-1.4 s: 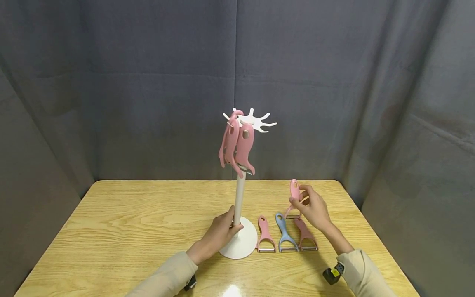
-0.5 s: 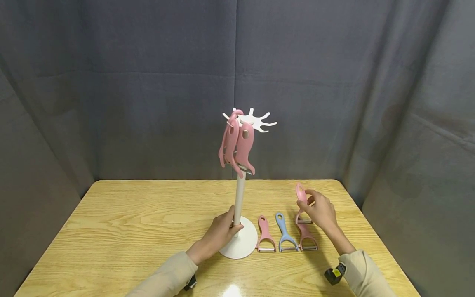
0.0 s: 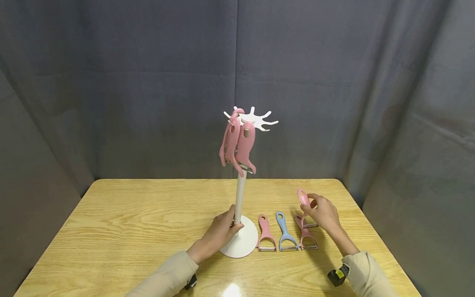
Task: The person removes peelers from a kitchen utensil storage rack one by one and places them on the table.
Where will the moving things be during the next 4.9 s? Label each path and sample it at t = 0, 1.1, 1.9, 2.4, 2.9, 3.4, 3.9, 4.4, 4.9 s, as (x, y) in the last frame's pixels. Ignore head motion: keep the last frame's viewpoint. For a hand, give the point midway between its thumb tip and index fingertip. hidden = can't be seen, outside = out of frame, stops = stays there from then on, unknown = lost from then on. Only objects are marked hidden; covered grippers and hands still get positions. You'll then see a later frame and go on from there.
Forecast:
pink peeler: (306, 207) (311, 215) (317, 222) (319, 224) (320, 227) stops
right hand: (301, 197) (307, 206) (310, 212) (312, 216) (314, 219) (315, 221) unknown

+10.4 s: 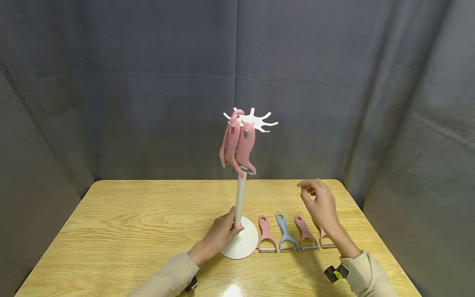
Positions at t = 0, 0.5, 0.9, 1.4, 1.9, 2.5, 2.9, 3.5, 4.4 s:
left hand: (243, 218) (242, 218) (243, 218) (242, 218) (242, 217) (242, 218) (242, 218) (241, 217) (228, 211)
right hand: (299, 185) (291, 181) (281, 181) (263, 185) (246, 189) (238, 189) stops

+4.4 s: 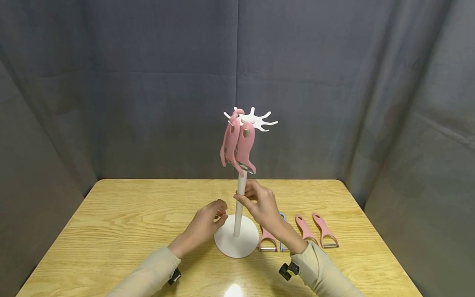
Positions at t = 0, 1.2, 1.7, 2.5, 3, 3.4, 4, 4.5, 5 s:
left hand: (228, 210) (223, 196) (223, 195) (221, 187) (217, 178) (213, 168) (216, 160) (223, 153) (230, 149)

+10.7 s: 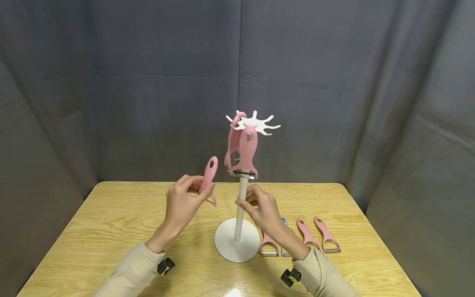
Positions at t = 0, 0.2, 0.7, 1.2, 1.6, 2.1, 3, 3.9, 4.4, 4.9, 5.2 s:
pink peeler: (208, 180) (208, 181) (207, 187) (209, 195) (209, 200) (209, 210) (206, 224) (203, 234) (205, 237) stops
left hand: (213, 183) (212, 184) (213, 189) (213, 196) (213, 202) (213, 208) (209, 222) (207, 232) (208, 232) (206, 228) (206, 223)

